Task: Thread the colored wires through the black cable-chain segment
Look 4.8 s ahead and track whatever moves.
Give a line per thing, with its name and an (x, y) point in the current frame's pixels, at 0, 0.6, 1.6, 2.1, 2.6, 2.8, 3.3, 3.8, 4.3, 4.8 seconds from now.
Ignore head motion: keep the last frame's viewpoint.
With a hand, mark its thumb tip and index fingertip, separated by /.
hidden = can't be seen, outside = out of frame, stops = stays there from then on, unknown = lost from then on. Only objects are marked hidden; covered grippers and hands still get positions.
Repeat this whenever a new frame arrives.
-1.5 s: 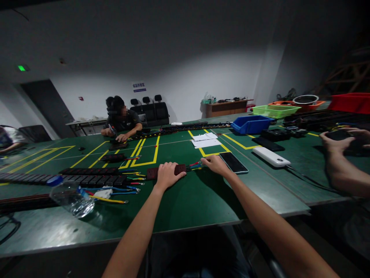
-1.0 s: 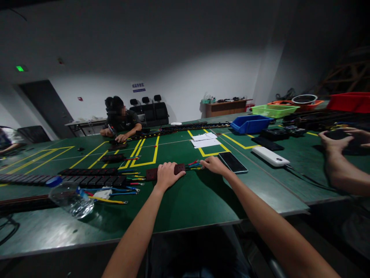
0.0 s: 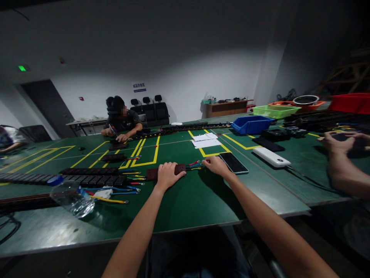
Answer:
right hand: (203, 161)/(204, 166) (201, 161)/(204, 167) (199, 162)/(199, 164) (199, 162)/(199, 163) (198, 162)/(197, 161) (198, 162)/(198, 158) (198, 162)/(196, 161) (202, 163)/(198, 163) (204, 164)/(202, 165) (205, 164)/(205, 167)

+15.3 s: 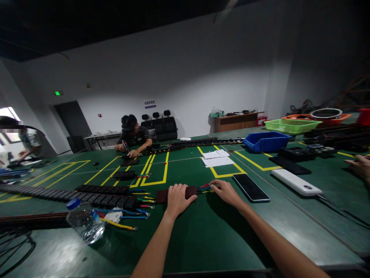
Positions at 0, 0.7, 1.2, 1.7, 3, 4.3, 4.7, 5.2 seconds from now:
right hand: (211, 184)/(210, 186) (218, 189)/(216, 191) (216, 199)/(218, 204) (216, 195)/(215, 196) (214, 187)/(216, 190) stops

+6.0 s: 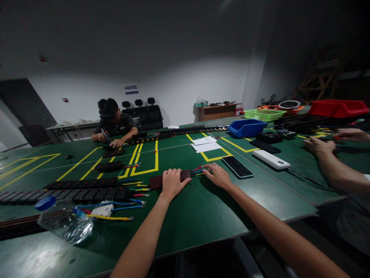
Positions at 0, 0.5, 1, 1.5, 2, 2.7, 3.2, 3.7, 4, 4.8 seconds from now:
right hand: (204, 169)/(204, 167) (207, 168)/(207, 171) (205, 168)/(204, 169) (207, 168)/(206, 169) (208, 165)/(207, 170) (206, 168)/(207, 172) (207, 167)/(206, 167) (204, 168)/(203, 168) (207, 168)/(208, 171) (207, 169)/(208, 175)

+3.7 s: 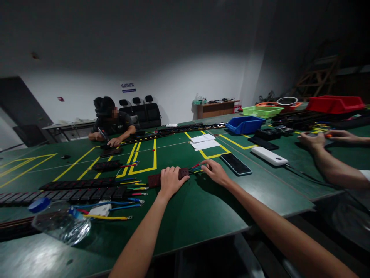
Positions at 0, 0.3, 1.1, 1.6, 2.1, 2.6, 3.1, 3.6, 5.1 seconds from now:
right hand: (202, 166)/(201, 166) (205, 166)/(206, 169) (205, 166)/(206, 172) (205, 166)/(207, 172) (204, 165)/(205, 168) (202, 169)/(200, 164) (205, 166)/(205, 168) (205, 166)/(207, 173) (205, 165)/(206, 169)

